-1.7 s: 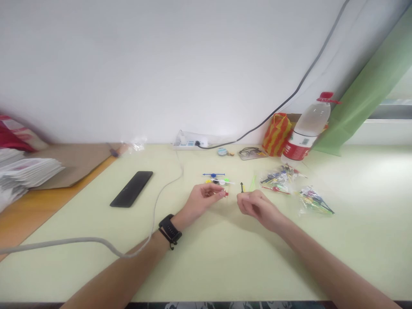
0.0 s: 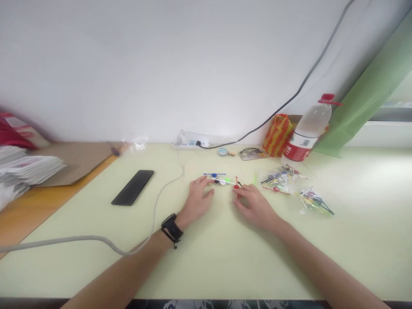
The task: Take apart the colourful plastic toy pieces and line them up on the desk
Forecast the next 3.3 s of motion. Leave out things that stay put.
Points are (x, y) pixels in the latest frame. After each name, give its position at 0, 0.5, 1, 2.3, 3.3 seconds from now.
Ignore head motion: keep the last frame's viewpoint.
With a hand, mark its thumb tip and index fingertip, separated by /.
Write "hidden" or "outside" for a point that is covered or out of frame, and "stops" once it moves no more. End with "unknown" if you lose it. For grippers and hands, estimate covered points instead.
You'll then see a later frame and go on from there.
yellow plastic disc: hidden (212, 186) (227, 203) (227, 200) (227, 195)
yellow plastic stick: (248, 189) (253, 190) (254, 187) (257, 179) (226, 192)
left hand: (212, 191)/(216, 182) (215, 194)/(216, 182) (228, 211)/(230, 205) (232, 206)/(232, 200) (233, 201)/(231, 195)
right hand: (236, 202)/(231, 194) (248, 192)/(244, 186) (256, 194)/(252, 195) (256, 186)/(254, 180) (235, 193)/(230, 190)

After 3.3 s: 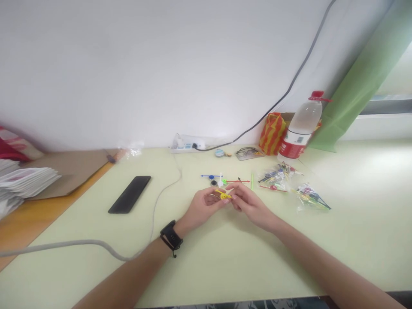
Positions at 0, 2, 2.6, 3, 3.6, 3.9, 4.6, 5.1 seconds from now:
yellow plastic stick: (222, 194) (225, 197) (219, 194) (225, 196) (227, 199) stops
right hand: (232, 194)/(227, 192) (245, 175)/(241, 169) (232, 196)/(234, 201) (232, 196)/(232, 200) (232, 196)/(232, 197) (233, 195)/(234, 194) (236, 194)/(235, 201) (231, 199)/(236, 200)

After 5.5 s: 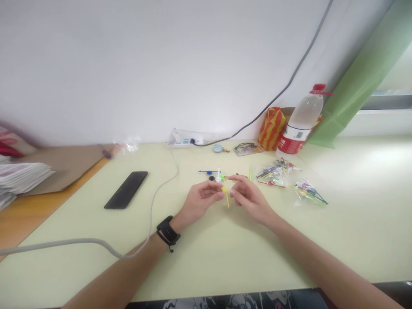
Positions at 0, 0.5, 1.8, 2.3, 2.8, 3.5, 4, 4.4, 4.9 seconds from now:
yellow plastic disc: (224, 190) (222, 190) (199, 173) (199, 173) (197, 175) (205, 178) (208, 173) stops
yellow plastic stick: (227, 197) (224, 192) (199, 173) (199, 172) (197, 178) (206, 182) (209, 172) stops
black plastic disc: (212, 178) (212, 178) (212, 178) (212, 178) (212, 178) (212, 178) (212, 188) (216, 206) (215, 195)
black plastic stick: (239, 178) (239, 178) (239, 194) (226, 192) (223, 180) (218, 181) (220, 190) (225, 198) (223, 184)
left hand: (224, 196)/(223, 189) (222, 191)/(222, 187) (198, 170)/(200, 175) (198, 171)/(200, 175) (197, 173)/(196, 171) (206, 181)/(206, 179) (206, 186)/(209, 179) (207, 199)/(216, 188) (223, 200)/(218, 196)
right hand: (231, 191)/(228, 180) (240, 185)/(250, 205) (245, 191)/(244, 193) (238, 191)/(237, 194) (236, 193)/(226, 187) (226, 199)/(217, 186) (230, 197)/(225, 198) (238, 196)/(240, 201) (238, 187)/(237, 191)

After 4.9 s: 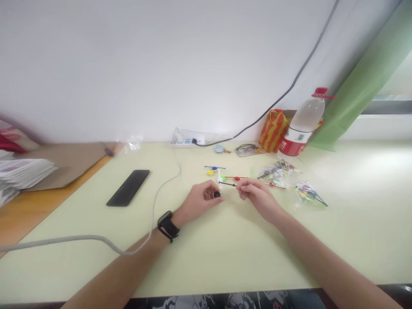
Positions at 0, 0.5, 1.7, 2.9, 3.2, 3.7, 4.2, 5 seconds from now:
black plastic disc: (217, 195) (220, 190) (224, 192) (224, 191) (224, 189) (222, 187) (220, 184) (216, 183)
black plastic stick: (227, 184) (224, 183) (227, 192) (226, 192) (226, 190) (224, 190) (220, 184) (217, 183)
left hand: (225, 200)/(220, 195) (226, 198)/(224, 189) (226, 195)/(227, 191) (224, 193)/(221, 186) (223, 192)/(221, 186) (221, 188)/(222, 183) (219, 184)/(220, 181) (214, 180)/(218, 183)
right hand: (240, 188)/(238, 191) (230, 199)/(233, 197) (231, 193)/(233, 194) (238, 187)/(230, 177) (234, 192)/(248, 212) (230, 196)/(241, 208) (250, 185)/(250, 188) (257, 186)/(250, 183)

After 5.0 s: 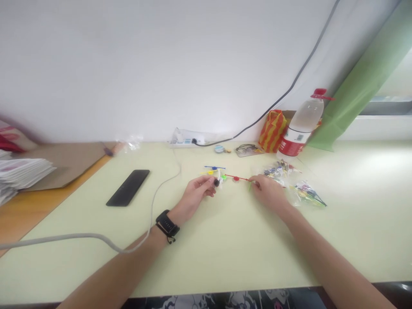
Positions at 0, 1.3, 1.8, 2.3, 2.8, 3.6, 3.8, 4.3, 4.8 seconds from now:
green plastic disc: (224, 178) (224, 178) (224, 178) (224, 178) (231, 200) (228, 217) stops
green plastic stick: (252, 181) (252, 178) (233, 181) (234, 180) (239, 196) (229, 192) (229, 194) (229, 193) (231, 187)
left hand: (215, 180)/(218, 182) (212, 177)/(216, 181) (212, 177)/(216, 181) (212, 177)/(216, 180) (212, 178)/(216, 180) (213, 183)/(212, 182) (212, 183)/(211, 183) (211, 183)/(209, 184) (226, 203)/(224, 194)
right hand: (257, 186)/(250, 183) (254, 182)/(250, 179) (243, 191)/(233, 188) (243, 190)/(236, 189) (248, 194)/(255, 199) (241, 199)/(239, 203) (240, 200)/(239, 204) (239, 199)/(236, 204) (242, 191)/(237, 193)

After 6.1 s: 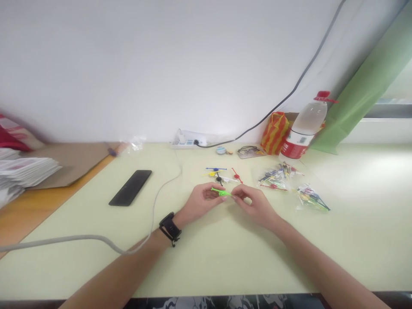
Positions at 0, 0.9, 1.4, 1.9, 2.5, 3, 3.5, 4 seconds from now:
green plastic stick: (221, 191) (226, 197) (229, 197) (229, 199) (228, 195) (229, 195) (225, 189) (224, 191)
left hand: (228, 200)/(226, 192) (227, 202)/(227, 197) (230, 204)/(228, 201) (227, 197)/(225, 192) (227, 197)/(224, 192) (226, 197)/(224, 192) (224, 192)/(222, 187) (224, 192)/(221, 188)
right hand: (235, 198)/(233, 200) (233, 196)/(232, 197) (234, 194)/(233, 192) (242, 185)/(235, 180) (245, 184)/(248, 207) (233, 194)/(241, 208) (241, 189)/(242, 190) (240, 191)/(238, 185)

